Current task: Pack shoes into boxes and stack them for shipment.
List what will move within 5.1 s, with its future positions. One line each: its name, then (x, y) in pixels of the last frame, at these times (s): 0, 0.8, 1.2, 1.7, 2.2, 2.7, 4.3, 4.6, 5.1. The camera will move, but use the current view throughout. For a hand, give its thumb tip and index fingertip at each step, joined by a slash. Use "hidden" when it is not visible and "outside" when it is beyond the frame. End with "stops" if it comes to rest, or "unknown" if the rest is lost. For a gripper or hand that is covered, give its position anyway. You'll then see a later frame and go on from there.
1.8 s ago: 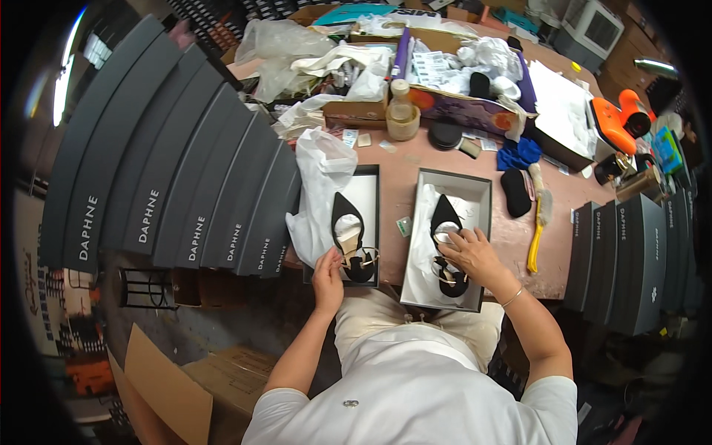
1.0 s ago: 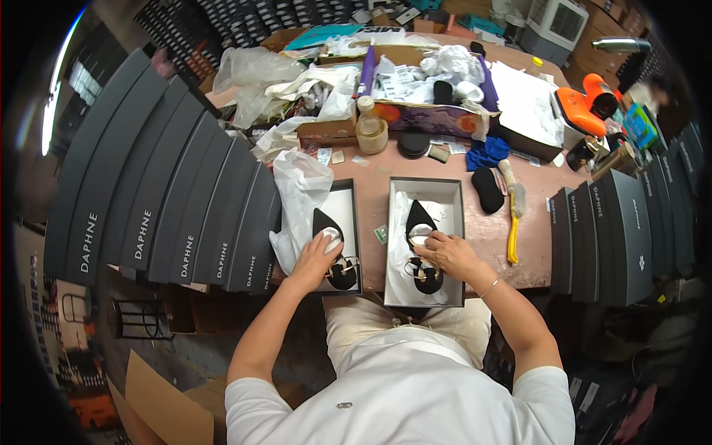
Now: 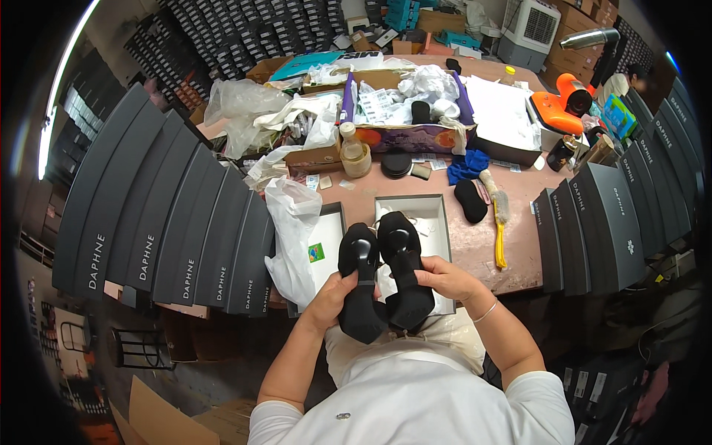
black pointed high-heel shoe: (360, 281) (365, 290) (375, 278) (407, 285) (452, 262) (400, 284) (381, 262) (376, 252) (266, 243)
black pointed high-heel shoe: (404, 270) (447, 268) (523, 245) stops
white translucent shoe bag: (291, 236) (291, 236) (291, 236) (291, 236) (315, 170) (344, 243) (381, 273) (378, 261) (277, 252)
left hand: (354, 271)/(375, 279) (342, 250)/(378, 258) (384, 264)/(393, 263) (363, 238)/(363, 214) (350, 181)/(348, 181) (321, 259)/(316, 265) (415, 352)/(421, 346) (406, 363)/(417, 343) (306, 294)/(301, 273)
right hand: (409, 274)/(394, 273) (453, 258)/(442, 251) (525, 229)/(532, 219) (427, 312)/(404, 288) (477, 323)/(445, 264) (422, 283)/(393, 275) (400, 252)/(379, 232) (392, 245)/(376, 224) (393, 311)/(372, 294)

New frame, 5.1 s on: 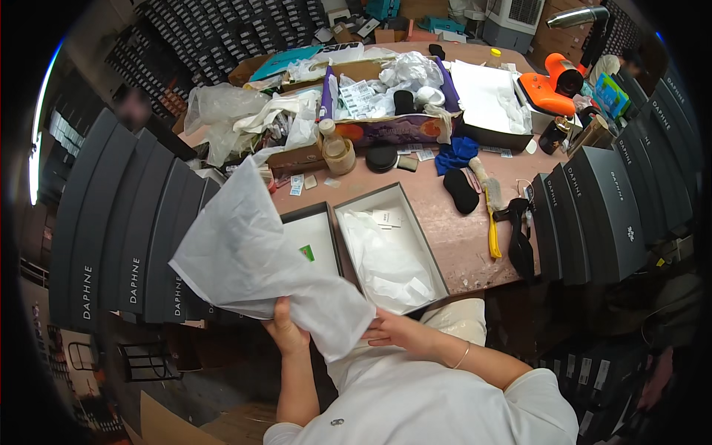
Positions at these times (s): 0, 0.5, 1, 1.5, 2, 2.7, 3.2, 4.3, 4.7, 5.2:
black pointed high-heel shoe: (520, 237) (520, 237) (520, 237) (520, 237) (520, 237) (520, 237) (520, 237) (531, 214) (517, 232) (517, 232)
white translucent shoe bag: (261, 261) (497, 244) (481, 257) (499, 263) (380, 291) (395, 286) stops
white translucent shoe bag: (386, 261) (386, 261) (373, 237) (382, 237) (378, 209) (373, 214) (363, 173) (340, 232) (363, 245) (351, 251)
left hand: (295, 301)/(289, 279) (356, 222)/(361, 210) (366, 294)/(386, 267) (379, 275)/(395, 268) (398, 248)/(404, 243) (364, 224)/(353, 202) (391, 223)/(398, 211) (297, 236)/(295, 222) (328, 240)/(323, 234) (332, 246)/(328, 240)
right hand: (385, 313)/(364, 295) (508, 258)/(498, 237) (502, 258)/(484, 243) (512, 270)/(498, 252) (378, 280)/(387, 272) (413, 251)/(416, 246) (418, 207)/(429, 173) (518, 235)/(523, 221) (532, 251)/(528, 246) (553, 251)/(543, 245)

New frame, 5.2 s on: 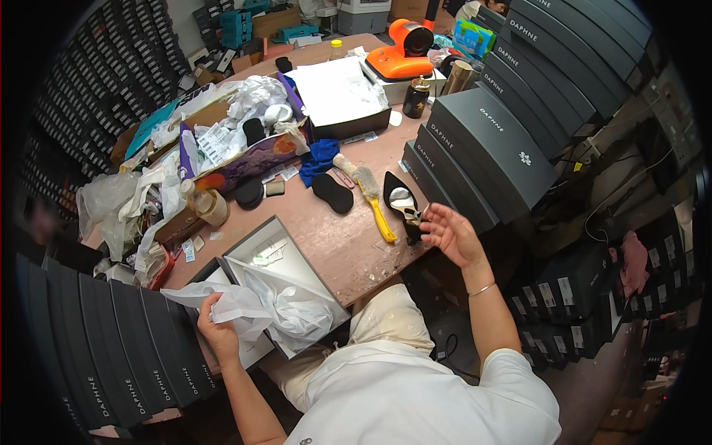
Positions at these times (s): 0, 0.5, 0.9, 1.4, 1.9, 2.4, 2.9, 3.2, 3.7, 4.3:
black pointed high-heel shoe: (403, 207) (402, 203) (292, 329) (289, 315) (251, 286) (270, 306) (222, 328) (264, 324) hidden hidden
white translucent shoe bag: (230, 306) (203, 325) (215, 297) (228, 303) (239, 269) (275, 292) (247, 327) (269, 305) (279, 270) (283, 288)
dark gray shoebox lid: (239, 332) (239, 332) (239, 332) (239, 332) (239, 332) (239, 332) (239, 332) (239, 332) (239, 332) (205, 296)
left hand: (227, 302)/(222, 298) (168, 294)/(166, 284) (187, 273)/(184, 272) (216, 293)/(214, 294) (284, 328)/(278, 311) (333, 356)/(328, 341) (244, 355)/(242, 332) (240, 352)/(206, 320) (270, 289)/(267, 277) (232, 357)/(229, 340)
right hand: (442, 213)/(431, 210) (411, 236)/(410, 208) (371, 347)/(321, 317) (325, 293)/(296, 304) (274, 304)/(262, 297) (277, 298)/(258, 289) (261, 367)/(232, 353) (332, 328)/(309, 299) (299, 287)/(288, 260) (284, 261)/(283, 240)

